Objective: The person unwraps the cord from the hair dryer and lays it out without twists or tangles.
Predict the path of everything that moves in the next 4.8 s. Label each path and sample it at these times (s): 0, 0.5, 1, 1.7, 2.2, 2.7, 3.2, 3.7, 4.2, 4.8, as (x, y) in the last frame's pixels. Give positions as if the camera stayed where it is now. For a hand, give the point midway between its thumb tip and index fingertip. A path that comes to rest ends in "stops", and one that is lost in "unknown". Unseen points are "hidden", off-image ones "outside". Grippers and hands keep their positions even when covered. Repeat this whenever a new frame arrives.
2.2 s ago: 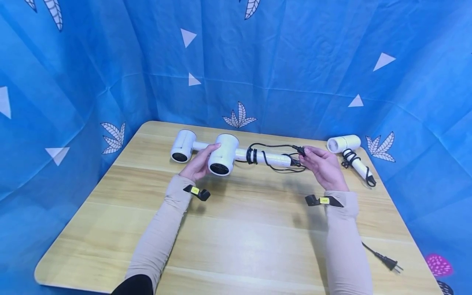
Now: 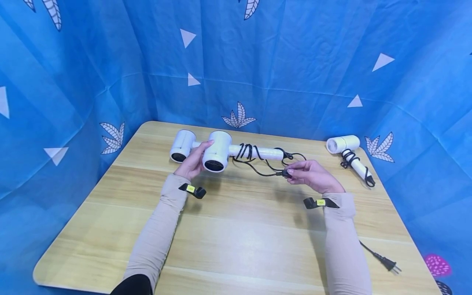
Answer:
right hand: (284, 172) (288, 171) (293, 167) (298, 157) (302, 150) (303, 146) (303, 146) (299, 157) (291, 172) (289, 174)

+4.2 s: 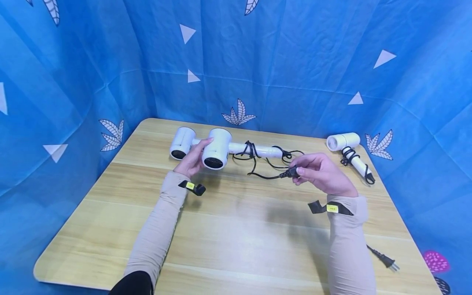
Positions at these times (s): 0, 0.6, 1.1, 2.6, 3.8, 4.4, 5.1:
right hand: (292, 169) (290, 171) (297, 166) (324, 140) (341, 144) (337, 153) (329, 152)

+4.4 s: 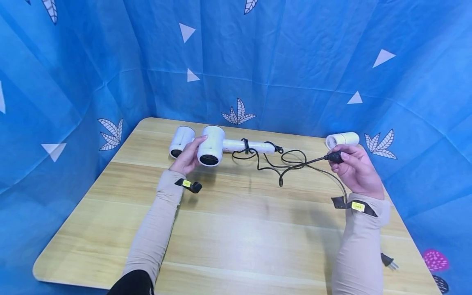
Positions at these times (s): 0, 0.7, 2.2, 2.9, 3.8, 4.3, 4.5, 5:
right hand: (336, 152) (328, 151) (338, 137) (357, 130) (388, 133) (403, 138) (404, 139) (389, 137)

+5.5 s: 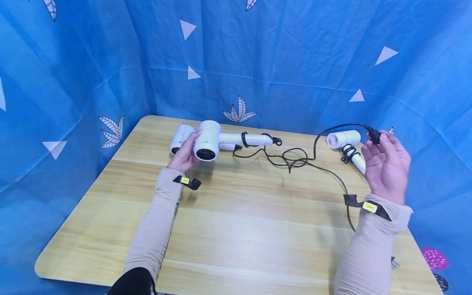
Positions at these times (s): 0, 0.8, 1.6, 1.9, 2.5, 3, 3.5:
right hand: (380, 134) (377, 131) (415, 132) (427, 135) (420, 136) (402, 133) (395, 131)

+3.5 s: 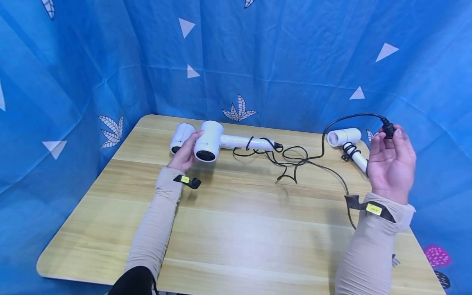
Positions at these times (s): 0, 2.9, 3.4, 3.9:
white hair dryer with black cord: (223, 142) (214, 138) (211, 133) (216, 134)
left hand: (201, 135) (194, 132) (190, 128) (194, 129)

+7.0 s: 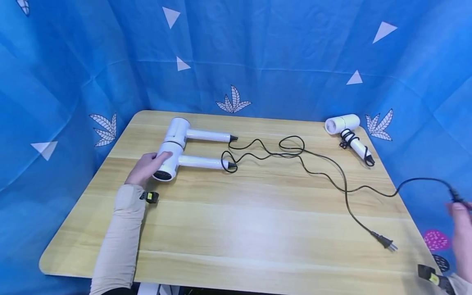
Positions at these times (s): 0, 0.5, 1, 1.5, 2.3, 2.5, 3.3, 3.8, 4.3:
left hand: (163, 154) (163, 152) (162, 151) (163, 149) (167, 127) (191, 119) (289, 120) (309, 130) (313, 136)
right hand: (457, 200) (392, 231) (389, 236) (386, 232) (390, 189) (392, 171) (382, 157) (365, 155) (361, 149)

